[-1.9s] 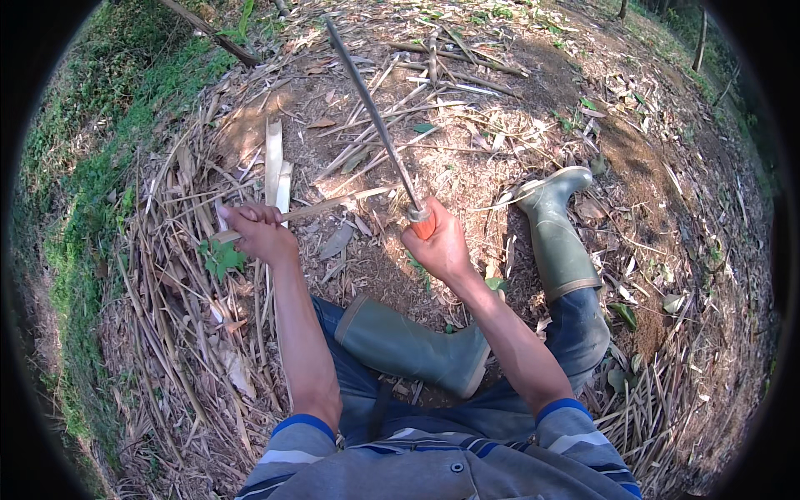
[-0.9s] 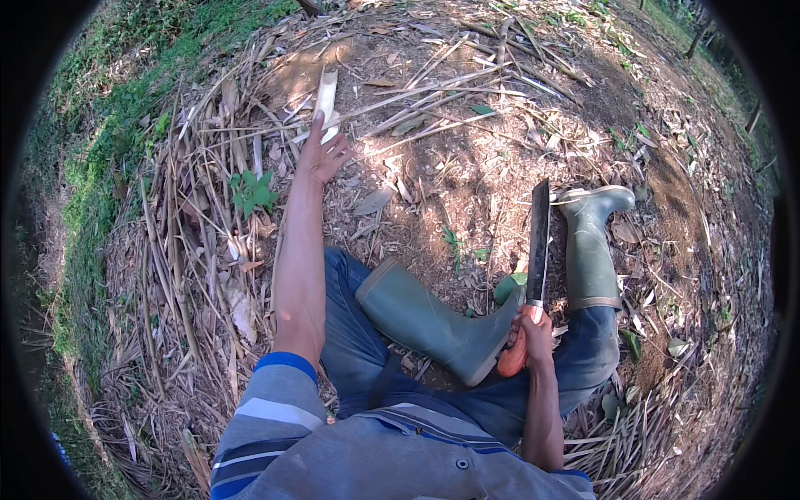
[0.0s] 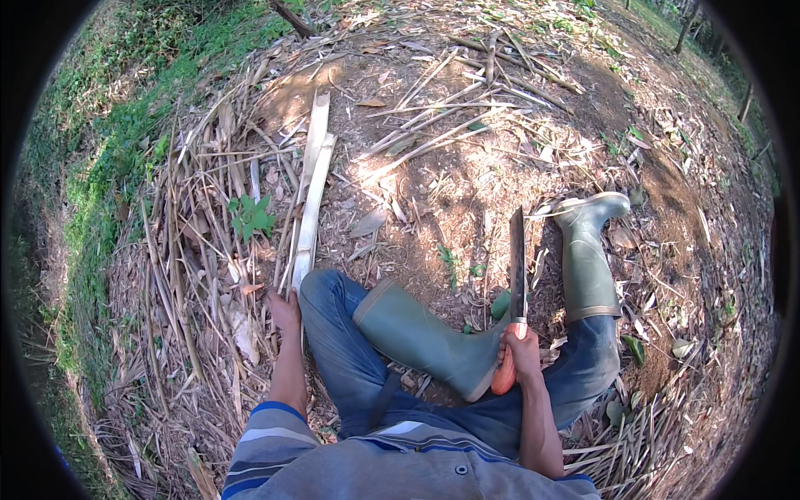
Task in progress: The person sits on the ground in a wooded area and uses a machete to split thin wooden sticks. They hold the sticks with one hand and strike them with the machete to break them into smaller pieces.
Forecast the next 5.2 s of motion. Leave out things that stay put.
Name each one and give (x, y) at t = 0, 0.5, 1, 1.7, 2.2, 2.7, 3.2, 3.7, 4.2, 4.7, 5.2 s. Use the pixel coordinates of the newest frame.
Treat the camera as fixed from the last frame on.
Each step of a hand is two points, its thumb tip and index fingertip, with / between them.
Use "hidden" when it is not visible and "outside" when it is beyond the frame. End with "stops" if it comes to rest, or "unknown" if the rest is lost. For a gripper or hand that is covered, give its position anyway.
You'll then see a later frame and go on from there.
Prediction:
machete with orange handle: (518, 297) (518, 302) (512, 299) (567, 175) (530, 97) (552, 130) (565, 132) (503, 120) (502, 125) (514, 130) (502, 136)
thin bamboo strip: (425, 147) (425, 147) (425, 147) (425, 147) (425, 147) (428, 159) (419, 182) (419, 182) (419, 182) (419, 182) (408, 207)
long half-round bamboo piece: (309, 231) (319, 215) (286, 216) (310, 243) stops
short flat bamboo slat: hidden hidden hidden (539, 91) (539, 91) (498, 108) (490, 132) stops
thin brown bamboo strip: hidden hidden hidden (454, 106) (454, 106) (435, 116) (417, 136) stops
thin pale bamboo strip: (415, 126) (415, 126) (415, 126) (415, 126) (415, 126) (412, 142) (405, 167) (405, 167) (405, 167) (405, 167) (405, 176)
left hand: (295, 291)/(275, 287) (291, 305)/(272, 300) (253, 299)/(231, 285) (342, 280)/(333, 264) (343, 281)/(340, 275) (346, 279)/(343, 275) (349, 278)/(347, 274) (355, 277)/(351, 274) stops
right hand: (506, 337)/(508, 332) (501, 338)/(503, 335) (497, 339)/(500, 337) (573, 222)/(583, 202) (543, 104)/(556, 112) (585, 152)/(577, 137) (575, 193)/(581, 181) (534, 148)/(534, 134) (528, 152)/(530, 141) (524, 157)/(532, 150) (511, 157)/(521, 150)

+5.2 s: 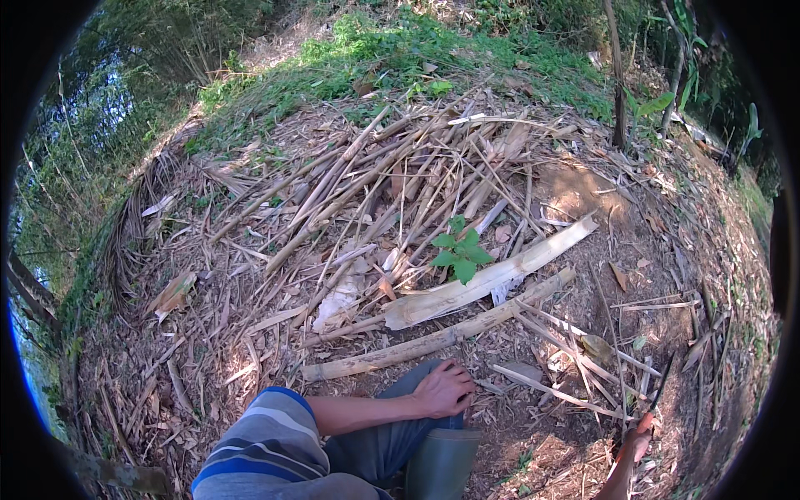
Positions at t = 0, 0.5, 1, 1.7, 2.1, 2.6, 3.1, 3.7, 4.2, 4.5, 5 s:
machete with orange handle: (652, 406) (704, 406) (698, 409) (689, 471) hidden hidden outside (617, 480) (601, 478) (599, 497) (586, 486)
thin bamboo strip: (556, 394) outside stops
short flat bamboo slat: (645, 381) (645, 381) (645, 381) (636, 293) (548, 385) (550, 401) (561, 414) (557, 417) (551, 419) (554, 433) (576, 424)
thin pale bamboo strip: (579, 359) (617, 398) stops
left hand: (469, 398)/(472, 389) (471, 393)/(475, 386) (676, 352)/(679, 320) (701, 253)/(697, 233) (634, 419)/(636, 401) (597, 441)/(618, 434) (600, 459)/(613, 444) (584, 466)/(589, 457) (564, 425)/(562, 398) (536, 392)/(534, 370) (528, 400)/(531, 380)
right hand: (637, 429)/(646, 430) (661, 435)/(668, 441) (655, 443)/(665, 447) (646, 497)/(650, 497) outside unknown

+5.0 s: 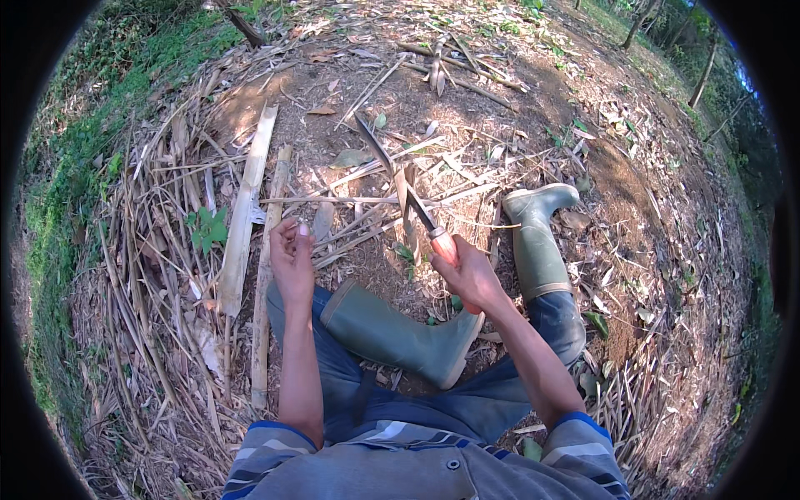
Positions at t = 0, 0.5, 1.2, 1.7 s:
machete with orange handle: (419, 210) (419, 225) (424, 200) (404, 237)
short flat bamboo slat: (405, 206) (403, 202) (419, 162) (398, 226)
left hand: (304, 234)/(295, 225) (319, 247)/(308, 236) (318, 223)/(315, 210) (362, 171)/(376, 174)
right hand: (439, 259)/(454, 258) (430, 261)/(445, 255) (435, 254)/(450, 251) (415, 288)/(429, 277)

